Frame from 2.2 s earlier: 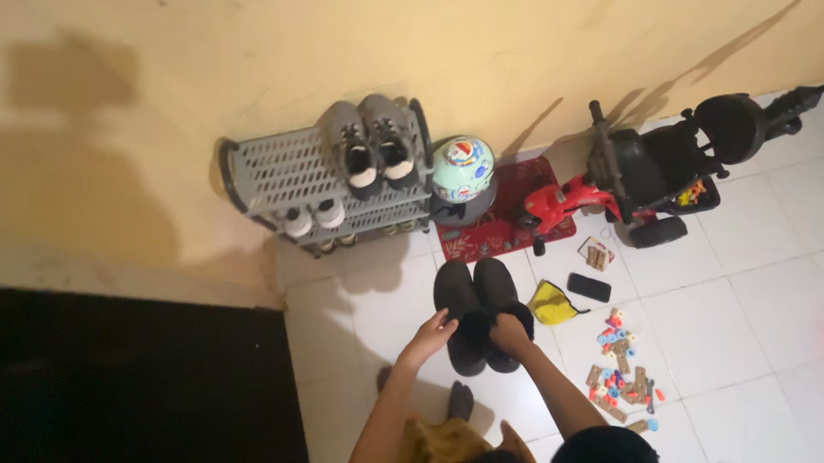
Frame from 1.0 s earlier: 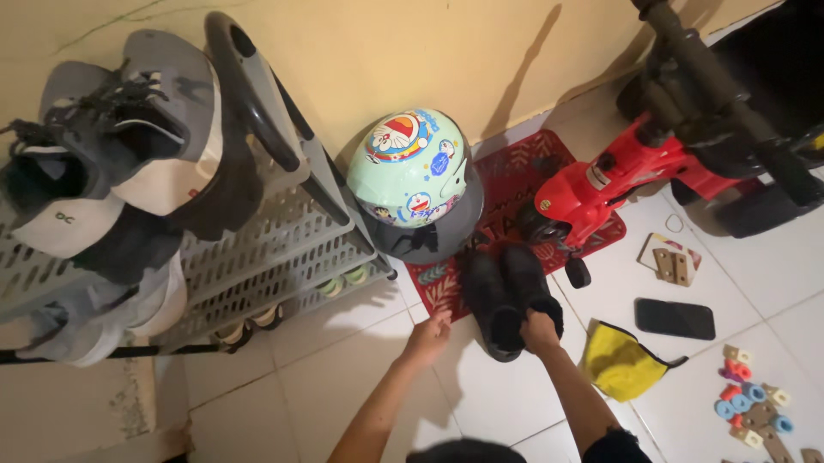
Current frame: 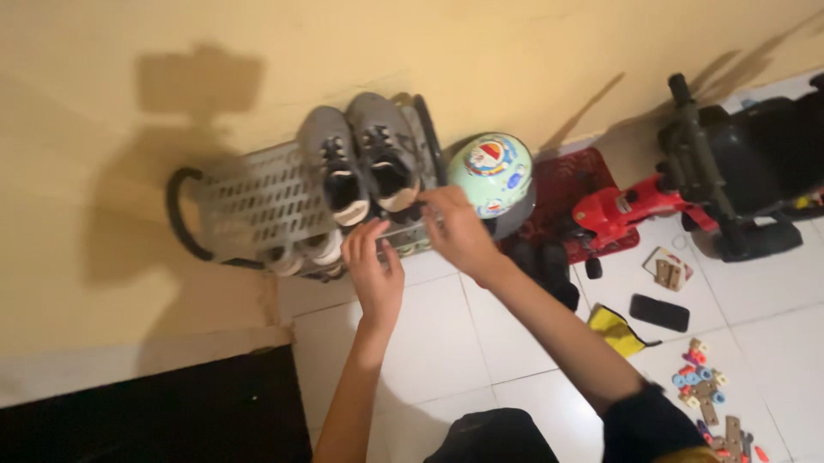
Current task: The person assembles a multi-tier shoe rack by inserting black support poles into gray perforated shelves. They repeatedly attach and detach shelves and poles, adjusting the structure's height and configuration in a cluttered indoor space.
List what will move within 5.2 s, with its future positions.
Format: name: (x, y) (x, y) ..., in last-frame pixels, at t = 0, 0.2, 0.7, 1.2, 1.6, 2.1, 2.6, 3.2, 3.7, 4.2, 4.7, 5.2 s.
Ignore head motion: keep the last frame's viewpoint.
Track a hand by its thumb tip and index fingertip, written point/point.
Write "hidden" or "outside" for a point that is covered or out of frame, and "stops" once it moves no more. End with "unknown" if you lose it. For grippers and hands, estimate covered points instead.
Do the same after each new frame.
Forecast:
pair of dark gray sneakers: (360, 157) (360, 157) (371, 144) (399, 194) (563, 285) (637, 393) (594, 369) (594, 360) (600, 362) stops
left hand: (387, 244)/(384, 224) (360, 260)/(336, 234) (343, 296)/(329, 276) (378, 275)/(349, 263) (564, 331)/(528, 305) (605, 396)/(585, 371) (554, 366)/(548, 348) (562, 362)/(558, 346) (557, 352)/(549, 331) (435, 354)/(431, 333) (315, 325)/(315, 314) (334, 279)/(310, 259)
right hand: (428, 215)/(423, 198) (357, 241)/(345, 199) (369, 219)/(372, 189) (435, 273)/(432, 253) (606, 380)/(607, 360) (663, 456)/(664, 434) (605, 408)/(609, 398) (606, 398)/(606, 390) (628, 349)/(634, 328) (519, 348)/(518, 320) (375, 320)/(373, 306) (358, 267)/(357, 242)

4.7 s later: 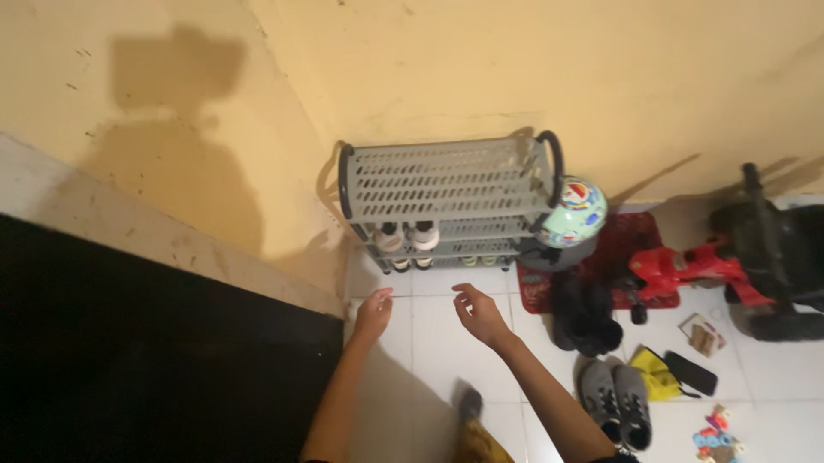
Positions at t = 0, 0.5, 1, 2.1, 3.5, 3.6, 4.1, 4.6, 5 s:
white lace-up sneaker: (388, 237) (388, 237) (384, 246) (478, 307) (516, 326) stops
white lace-up sneaker: (422, 235) (422, 235) (425, 250) (520, 320) (543, 337) stops
left hand: (392, 296)/(391, 287) (402, 263)/(383, 240) (394, 242)/(389, 231) (468, 349)/(466, 338) (501, 316)/(498, 311) (487, 291)/(484, 289) (477, 282)/(476, 267) (474, 278)/(470, 269) (481, 290)/(474, 283)
right hand: (456, 302)/(455, 290) (428, 256)/(431, 234) (425, 253)/(425, 237) (518, 375)/(517, 354) (521, 329)/(521, 324) (505, 298)/(506, 289) (488, 284)/(494, 267) (493, 279)/(494, 273) (495, 285)/(498, 279)

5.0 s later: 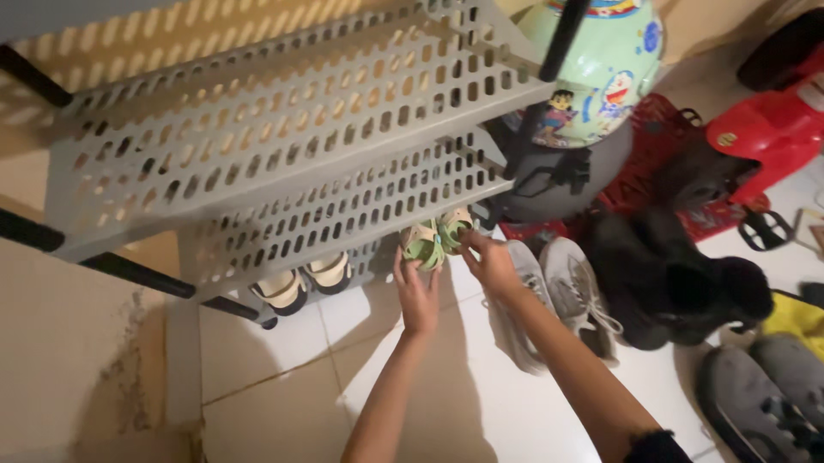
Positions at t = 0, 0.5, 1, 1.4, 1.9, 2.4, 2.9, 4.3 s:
small green sandal: (421, 246) (600, 291) (684, 380) (662, 425) stops
small green sandal: (456, 230) (643, 276) (715, 388) (690, 419) (690, 419) (690, 419) (690, 419) hidden
black and cream sandal: (281, 291) (281, 291) (281, 291) (281, 291) (281, 291) (274, 339) (275, 343) outside
black and cream sandal: (328, 273) (328, 273) (328, 273) (328, 273) (328, 273) (329, 315) (326, 322) outside
left hand: (439, 268)/(420, 261) (615, 344)/(596, 322) (686, 423)/(686, 399) (644, 442)/(642, 419) (311, 350)/(301, 327) (293, 364)/(274, 340) (296, 368)/(280, 342) outside
right hand: (462, 249)/(463, 235) (637, 320)/(659, 314) (717, 425)/(737, 419) (724, 394)/(731, 395) (414, 327)/(415, 314) (336, 354)/(311, 319) (334, 343)/(316, 315) outside

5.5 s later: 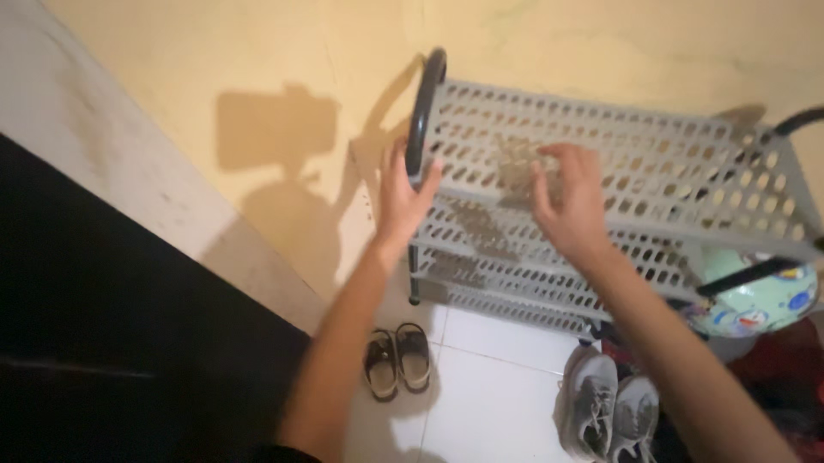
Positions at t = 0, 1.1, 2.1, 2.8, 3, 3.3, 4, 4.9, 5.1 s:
curved black rack handle: (424, 112) (426, 30) (537, 81) (572, 102) (572, 102) (572, 102) (572, 102) (572, 102) (567, 95)
curved black rack handle: (801, 121) (801, 121) (801, 121) (801, 121) outside outside outside (746, 148) (699, 148)
left hand: (440, 162)/(422, 142) (455, 158)/(438, 138) (454, 139)/(441, 123) (465, 160)/(460, 140) (570, 130)/(550, 105) outside outside (717, 172)/(715, 159) (574, 147)/(568, 120)
right hand: (539, 174)/(546, 151) (422, 44)/(422, 85) (536, 156)/(551, 131) outside outside outside outside (784, 190)/(789, 183) (744, 190)/(756, 175)

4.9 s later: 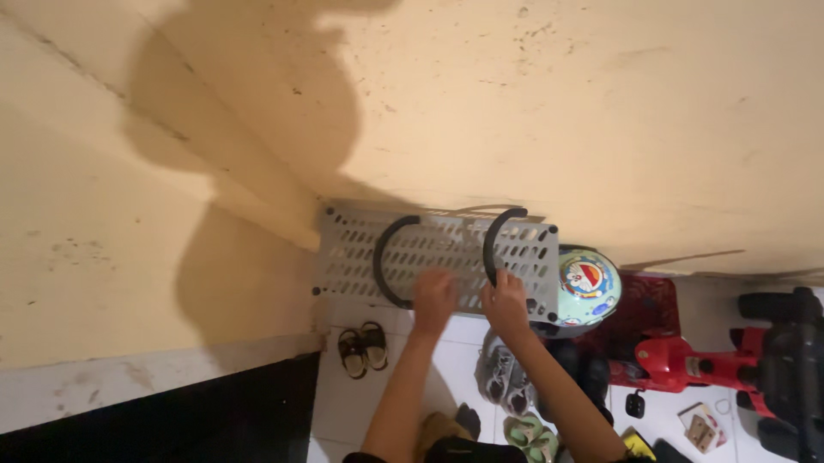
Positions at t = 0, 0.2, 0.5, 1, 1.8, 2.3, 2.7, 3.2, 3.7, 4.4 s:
curved black rack handle: (379, 260) (374, 252) (375, 255) (377, 258) (434, 276) (414, 370) (456, 441) outside outside outside
curved black rack handle: (489, 247) (466, 249) (463, 249) (463, 251) (437, 290) (426, 365) (470, 428) outside outside outside
left hand: (454, 283)/(453, 276) (382, 279)/(377, 265) (374, 274)/(362, 269) (383, 281)/(372, 279) (447, 325)/(446, 312) (429, 427)/(435, 406) outside outside outside outside
right hand: (487, 286)/(491, 281) (470, 289)/(477, 278) (468, 293)/(473, 275) (473, 298)/(477, 281) (452, 356)/(453, 337) (444, 459)/(446, 436) outside outside outside outside

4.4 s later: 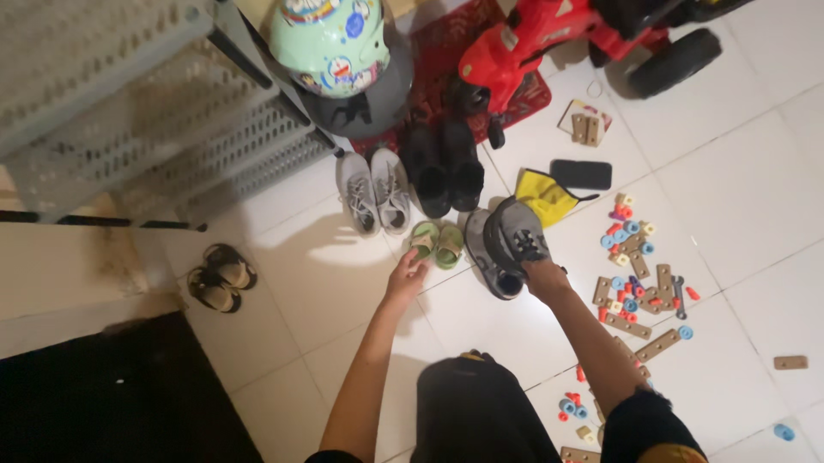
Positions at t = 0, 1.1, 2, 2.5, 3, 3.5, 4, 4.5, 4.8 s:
gray perforated rack shelf: (77, 58) (77, 58) (77, 58) (77, 58) (77, 58) (54, 110) (55, 112) (56, 115) (70, 119)
left hand: (428, 264)/(416, 249) (361, 271)/(348, 251) outside outside (103, 90)/(124, 114) (137, 53)/(138, 67) (136, 58)/(133, 74) (123, 54)/(126, 72) (114, 72)/(140, 98)
right hand: (526, 280)/(526, 271) (507, 258)/(504, 238) (12, 65)/(24, 30) (41, 2)/outside (136, 51)/(134, 17) (136, 47)/(136, 40) (141, 48)/(141, 41) (160, 65)/(159, 52) outside

